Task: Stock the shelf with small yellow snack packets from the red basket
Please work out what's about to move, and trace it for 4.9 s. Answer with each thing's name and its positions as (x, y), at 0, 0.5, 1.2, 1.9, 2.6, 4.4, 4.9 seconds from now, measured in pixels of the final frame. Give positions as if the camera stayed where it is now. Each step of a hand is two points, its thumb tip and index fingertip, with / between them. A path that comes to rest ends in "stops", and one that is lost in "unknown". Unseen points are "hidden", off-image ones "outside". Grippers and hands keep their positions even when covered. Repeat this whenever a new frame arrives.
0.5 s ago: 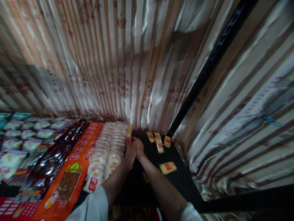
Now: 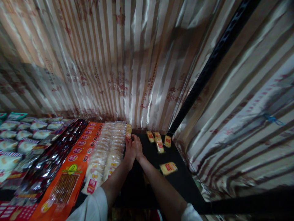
small yellow snack packet: (146, 179) (146, 179) (158, 192) (145, 182) (133, 147) (128, 143) (128, 143)
small yellow snack packet: (169, 168) (169, 168) (169, 168) (169, 168) (169, 168) hidden (160, 174)
right hand: (133, 142)/(131, 136) (135, 143)/(133, 136) (158, 167)/(153, 161) (146, 175)/(146, 167) (134, 150)/(134, 145) (164, 159)/(162, 152) (166, 174)/(165, 165)

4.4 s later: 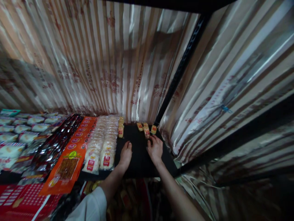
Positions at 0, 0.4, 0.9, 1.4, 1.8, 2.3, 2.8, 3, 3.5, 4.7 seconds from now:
small yellow snack packet: hidden (146, 153) (135, 148) (125, 137) (121, 135) (121, 135) (120, 136) (120, 136) (120, 136) hidden
small yellow snack packet: (147, 133) (147, 133) (147, 133) (147, 133) (147, 133) (147, 133) (147, 133) (148, 132) (142, 143) (121, 140)
right hand: (149, 141)/(148, 137) (151, 152)/(150, 146) (136, 151)/(138, 147) (126, 141)/(126, 137) (123, 138)/(123, 134) (123, 137)/(123, 132) (137, 132)/(138, 128) (147, 133)/(148, 129) (142, 143)/(144, 139) (124, 141)/(123, 136)

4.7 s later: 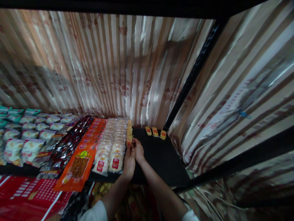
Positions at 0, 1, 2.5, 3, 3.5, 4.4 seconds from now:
small yellow snack packet: hidden hidden (132, 204) (132, 203) (134, 209) (137, 177)
right hand: (132, 145)/(132, 139) (131, 144)/(131, 138) (139, 209)/(136, 210) (136, 205)/(135, 204) (137, 210)/(135, 206) (139, 181)/(139, 172)

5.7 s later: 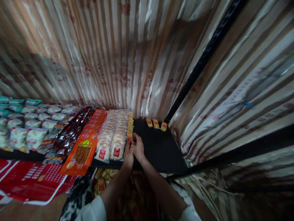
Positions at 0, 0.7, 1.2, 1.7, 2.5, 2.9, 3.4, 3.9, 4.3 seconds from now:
small yellow snack packet: hidden hidden hidden hidden hidden (123, 184) (128, 184) (133, 154) (131, 143)
right hand: (132, 140)/(133, 133) (135, 148)/(135, 142) (134, 183)/(130, 176) (125, 184)/(121, 176) (130, 181)/(126, 174) (130, 185)/(128, 175) (130, 188)/(127, 178) (135, 157)/(135, 153) (132, 147)/(133, 145)

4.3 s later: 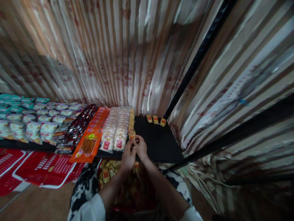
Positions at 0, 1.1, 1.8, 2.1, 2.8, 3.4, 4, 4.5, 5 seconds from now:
small yellow snack packet: hidden hidden hidden (119, 186) (127, 175) (130, 160) (132, 143) (129, 141) (129, 140)
left hand: (133, 148)/(133, 141) (130, 147)/(132, 143) (114, 186)/(117, 181) (114, 187)/(117, 180) (121, 177)/(121, 170) (127, 166)/(124, 165) (129, 158)/(129, 150) (130, 154)/(131, 147) (130, 152)/(131, 144)
right hand: (133, 139)/(134, 138) (134, 139)/(136, 134) (121, 185)/(121, 179) (122, 185)/(121, 176) (129, 173)/(128, 167) (132, 164)/(135, 159) (135, 144)/(136, 140) (133, 141)/(133, 137) (132, 142)/(133, 136)

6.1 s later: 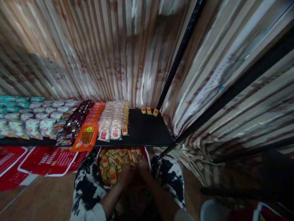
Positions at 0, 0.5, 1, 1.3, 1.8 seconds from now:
small yellow snack packet: hidden (134, 155) (135, 145) (140, 134) (141, 111)
left hand: (133, 169)/(137, 170) (129, 161)/(130, 155) unknown
right hand: (137, 164)/(137, 157) (135, 158)/(135, 155) (140, 146)/(141, 141) (140, 137)/(142, 135) (142, 114)/(142, 111)

